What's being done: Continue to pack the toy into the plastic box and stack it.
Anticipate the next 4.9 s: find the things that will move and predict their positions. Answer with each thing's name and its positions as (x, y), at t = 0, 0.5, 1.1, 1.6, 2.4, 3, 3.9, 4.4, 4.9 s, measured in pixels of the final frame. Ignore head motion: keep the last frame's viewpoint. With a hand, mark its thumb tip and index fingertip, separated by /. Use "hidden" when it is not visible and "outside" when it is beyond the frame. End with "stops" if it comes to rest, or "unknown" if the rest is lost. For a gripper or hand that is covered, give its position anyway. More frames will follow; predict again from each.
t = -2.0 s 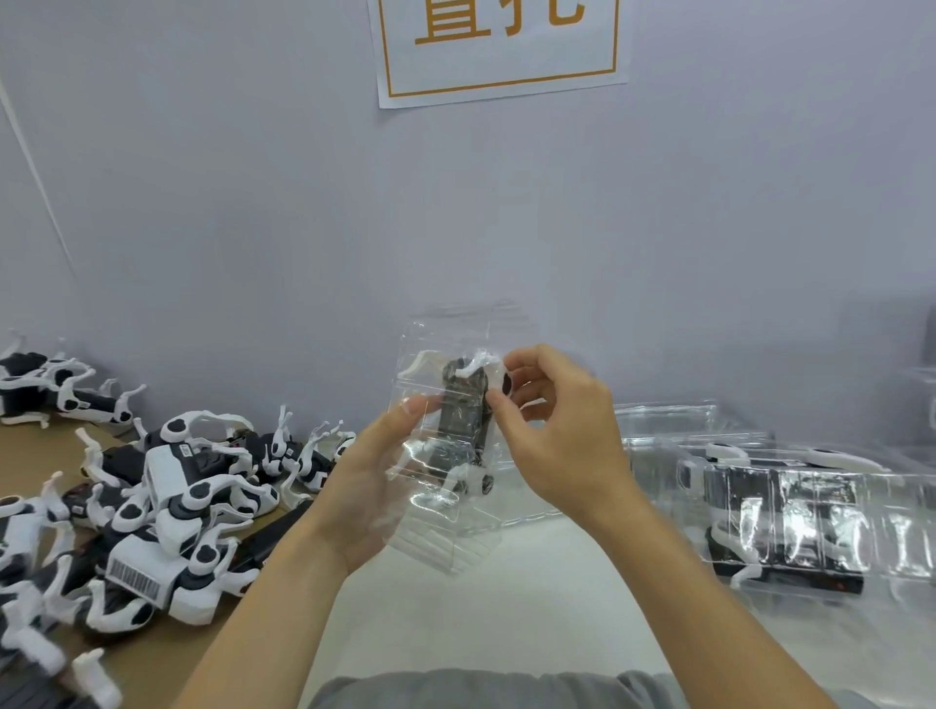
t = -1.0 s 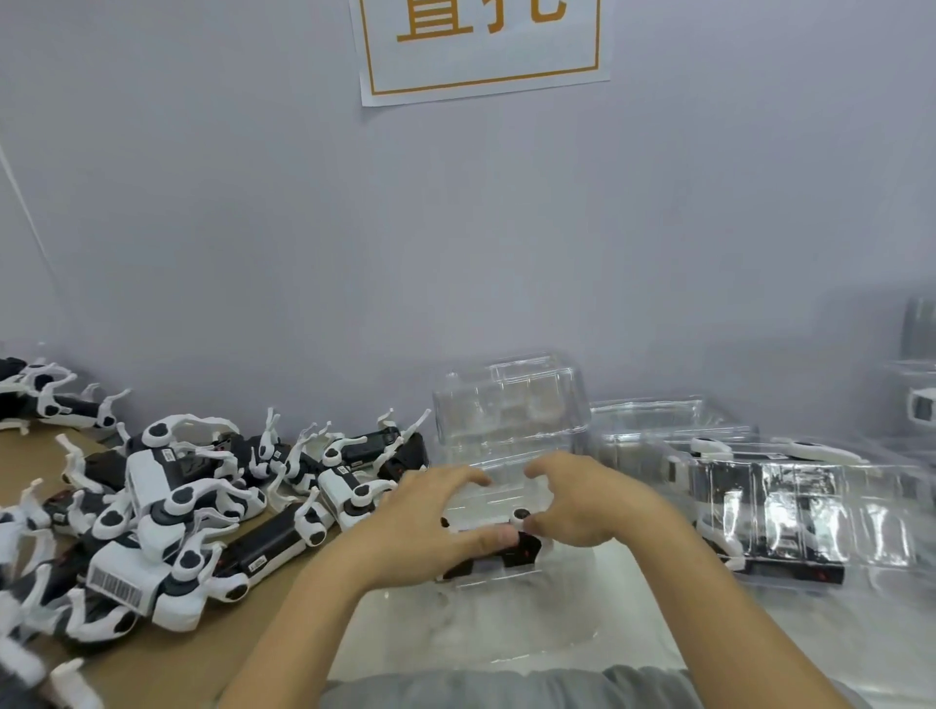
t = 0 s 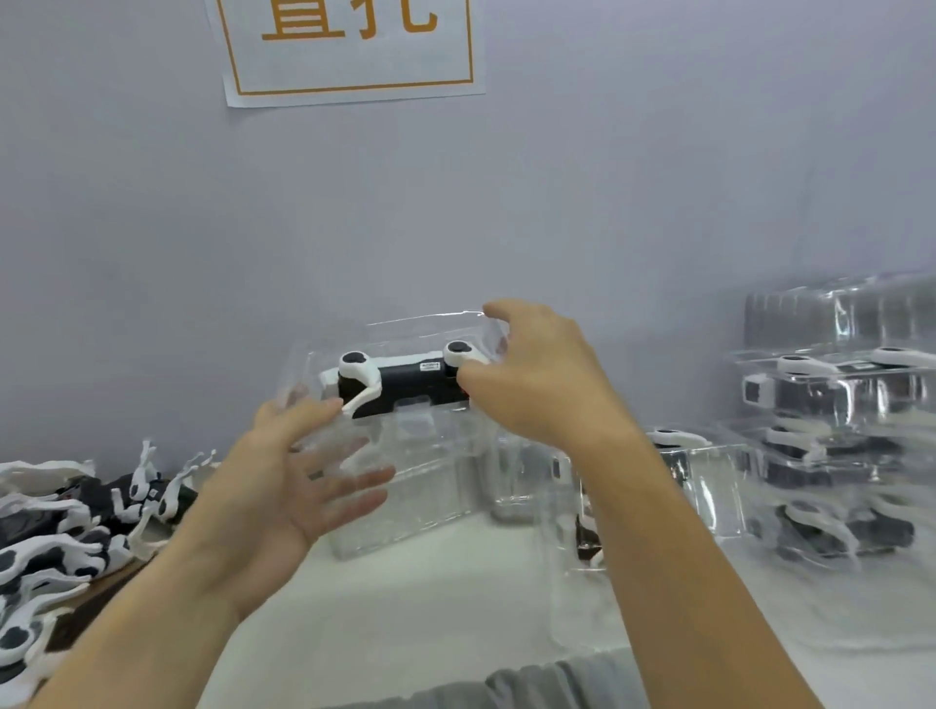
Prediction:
toy robot dog in clear plastic tray: (408, 383) (499, 326) (599, 368) (617, 387) (602, 407) (596, 406) (514, 409) stops
toy robot dog in clear plastic tray: (680, 475) (680, 475) (680, 475) (680, 475) (614, 469) (612, 473) (533, 478) stops
toy robot dog in clear plastic tray: (588, 541) (588, 541) (588, 541) (588, 541) (646, 534) (643, 541) (564, 550) (572, 546) (572, 544)
stack of clear trays with toy dogs: (837, 494) (837, 494) (837, 494) (837, 494) (837, 494) (837, 494) (837, 494) (857, 488) (788, 484)
left hand: (353, 411)/(338, 369) (462, 344)/(469, 334) (580, 367)/(590, 368) (583, 370)/(559, 426) (519, 414)/(529, 446) (494, 420)/(539, 444) (425, 408)/(443, 413) (430, 394)/(491, 383) (436, 399)/(495, 397)
right hand: (458, 349)/(478, 307) (588, 249)/(592, 204) (645, 259)/(632, 232) (641, 378)/(629, 347) (647, 369)/(694, 417) (705, 367)/(686, 380) (838, 490)/(855, 488) (784, 542)/(894, 523) (734, 548)/(797, 513)

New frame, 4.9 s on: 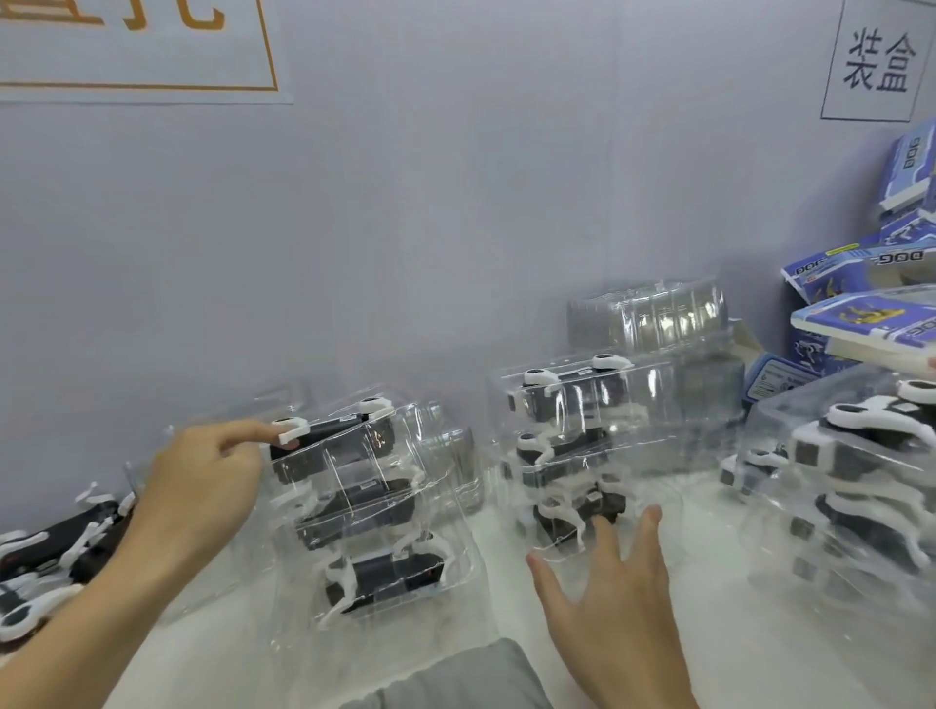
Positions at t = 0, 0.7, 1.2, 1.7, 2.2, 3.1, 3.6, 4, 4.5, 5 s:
toy robot dog in clear plastic tray: (333, 441) (335, 439) (335, 436) (336, 435) (349, 442) (535, 416) (626, 480) (654, 474) (700, 461) (679, 454)
toy robot dog in clear plastic tray: (355, 510) (356, 509) (357, 507) (353, 509) (355, 512) (551, 496) (633, 563) (664, 558) (713, 545) (678, 535)
toy robot dog in clear plastic tray: (383, 575) (382, 576) (377, 574) (372, 577) (364, 582) (570, 608) (664, 681) (692, 673) (710, 645) (674, 634)
stack of clear trays with toy dogs: (573, 482) (557, 445) (554, 455) (548, 447) stops
left hand: (239, 446)/(300, 439) (242, 444)/(297, 434) (251, 445)/(296, 479) (245, 440)/(241, 417) (249, 460)/(264, 466) (420, 458)/(456, 433) (528, 496)/(528, 482) (576, 491)/(534, 481) (621, 498)/(556, 479) (497, 493)/(499, 485)
right hand: (533, 545)/(589, 502) (507, 495)/(560, 477) (522, 505)/(591, 478) (439, 395)/(451, 388) (417, 417)/(439, 406) (671, 379)/(610, 375) (798, 453)/(733, 441) (742, 558)/(792, 488) (697, 591)/(759, 542) (634, 571)/(678, 472)

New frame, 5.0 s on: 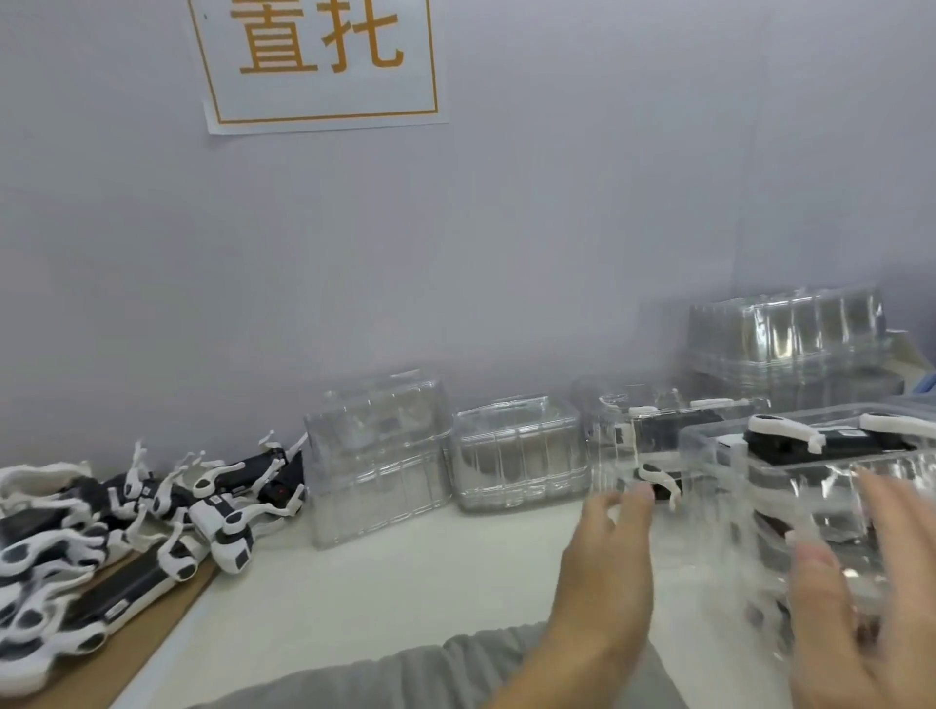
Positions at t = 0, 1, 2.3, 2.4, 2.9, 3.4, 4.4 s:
toy robot dog in clear plastic tray: (834, 446) hidden hidden hidden hidden hidden (678, 454)
clear plastic blister tray: (374, 417) (367, 411) (389, 383) (387, 381) (387, 379) (389, 386) (422, 384)
left hand: (635, 465)/(628, 464) (334, 440)/(344, 440) (360, 375)/(387, 385) (353, 376)/(383, 385) (353, 377)/(387, 379) (358, 394)/(387, 386) (342, 396)/(357, 391)
right hand: (786, 537)/(828, 468) (396, 420)/(385, 399) (399, 371)/(392, 376) (397, 371)/(389, 377) (397, 365)/(383, 373) (397, 371)/(386, 382) (432, 365)/(422, 361)

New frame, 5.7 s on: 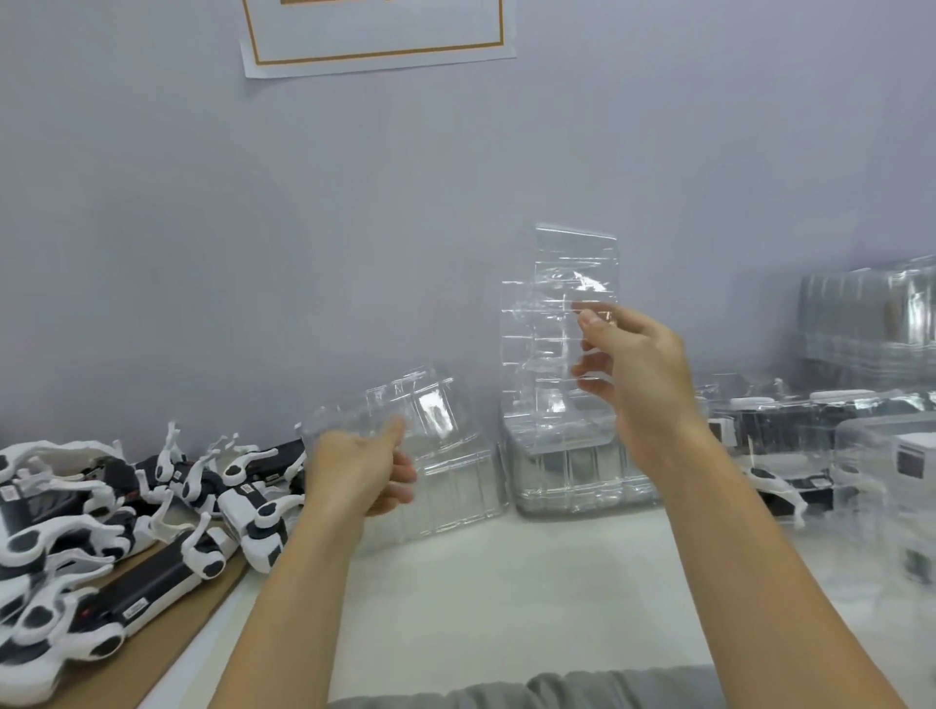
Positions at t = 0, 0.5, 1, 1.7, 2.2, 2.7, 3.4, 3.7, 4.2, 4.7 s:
clear plastic blister tray: (563, 336) (451, 374) (485, 455) (494, 593) stops
clear plastic blister tray: (395, 431) (421, 429) (384, 442) stops
black and white toy robot dog: (256, 523) (256, 523) (256, 523) (254, 503) (252, 507) (246, 444) (368, 381) (382, 385) (420, 384) (394, 395)
left hand: (400, 416)/(406, 457) (354, 415)/(336, 425) (329, 373)/(343, 391) (309, 453)/(291, 444) (268, 515)/(284, 489) (241, 441)/(246, 419) (341, 359)/(354, 343) (346, 363)/(362, 345) (400, 385)/(399, 362) (407, 409)/(395, 357)
right hand: (580, 317)/(567, 309) (460, 359)/(450, 354) (446, 471)/(435, 454) (434, 546)/(437, 523) (422, 532)/(423, 509) (425, 510)/(428, 488) (454, 343)/(433, 368) (478, 334)/(428, 362) (458, 394)/(471, 354) (495, 422)/(452, 354)

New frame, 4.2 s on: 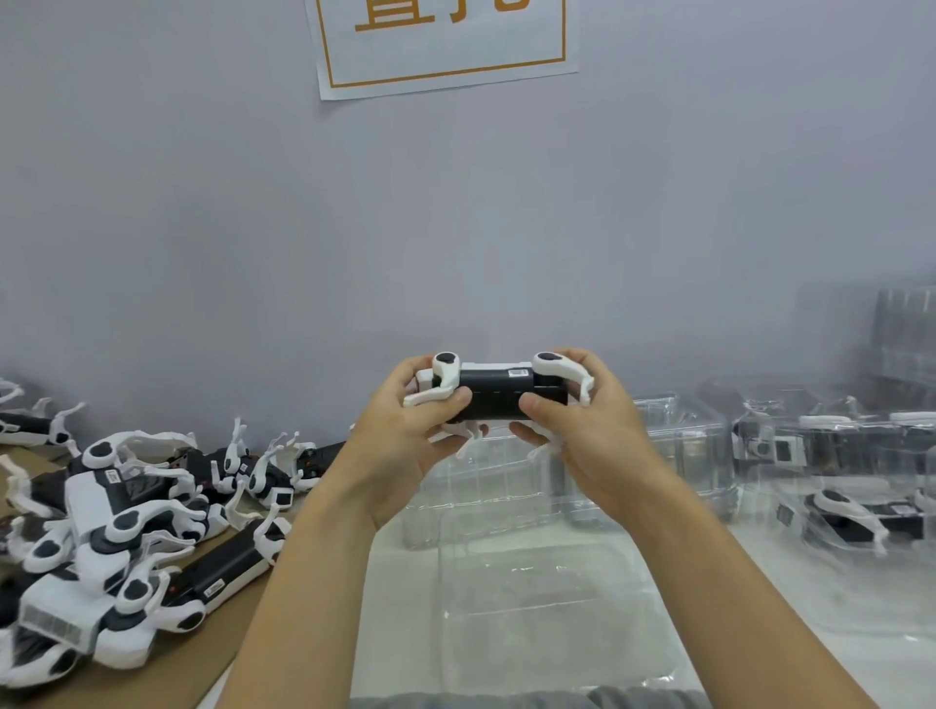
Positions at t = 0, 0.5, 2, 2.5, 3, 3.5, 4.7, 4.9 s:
clear plastic blister tray: (556, 602) (556, 602) (506, 596) stops
black and white toy robot dog: (497, 392) (471, 401) (466, 516) (460, 522) (454, 512) (491, 454) (461, 533) (465, 533)
left hand: (463, 392)/(461, 369) (468, 415)/(459, 364) (420, 538)/(437, 501) (416, 544)/(441, 504) (426, 540)/(440, 517) (415, 543)/(440, 506) (430, 506)/(443, 501) (434, 503)/(446, 500)
right hand: (519, 402)/(532, 363) (554, 431)/(512, 363) (472, 537)/(451, 506) (476, 540)/(459, 519) (475, 520)/(428, 496) (488, 482)/(471, 422) (459, 548)/(473, 541) (460, 552)/(455, 533)

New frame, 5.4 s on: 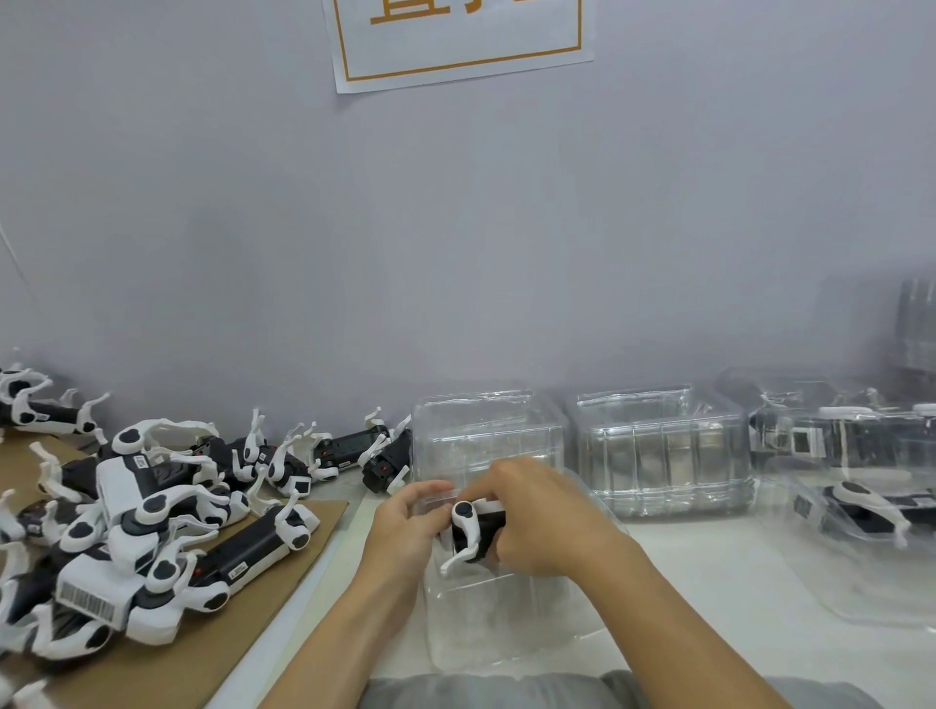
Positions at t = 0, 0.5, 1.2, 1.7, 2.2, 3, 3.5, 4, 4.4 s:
black and white toy robot dog: (483, 532) (481, 535) (507, 528) (511, 530) (511, 536) (511, 533) (508, 533) (506, 538) (504, 540)
left hand: (457, 516)/(454, 490) (452, 531)/(454, 491) (441, 538)/(456, 498) (447, 534)/(457, 496) (446, 527)/(454, 494) (443, 525)/(455, 491) stops
right hand: (475, 541)/(459, 524) (475, 544)/(449, 511) (447, 538)/(447, 530) (459, 547)/(450, 520) (534, 512)/(538, 495) (557, 499)/(554, 485) (575, 506)/(550, 494) (452, 519)/(440, 515) (490, 497)/(473, 494)

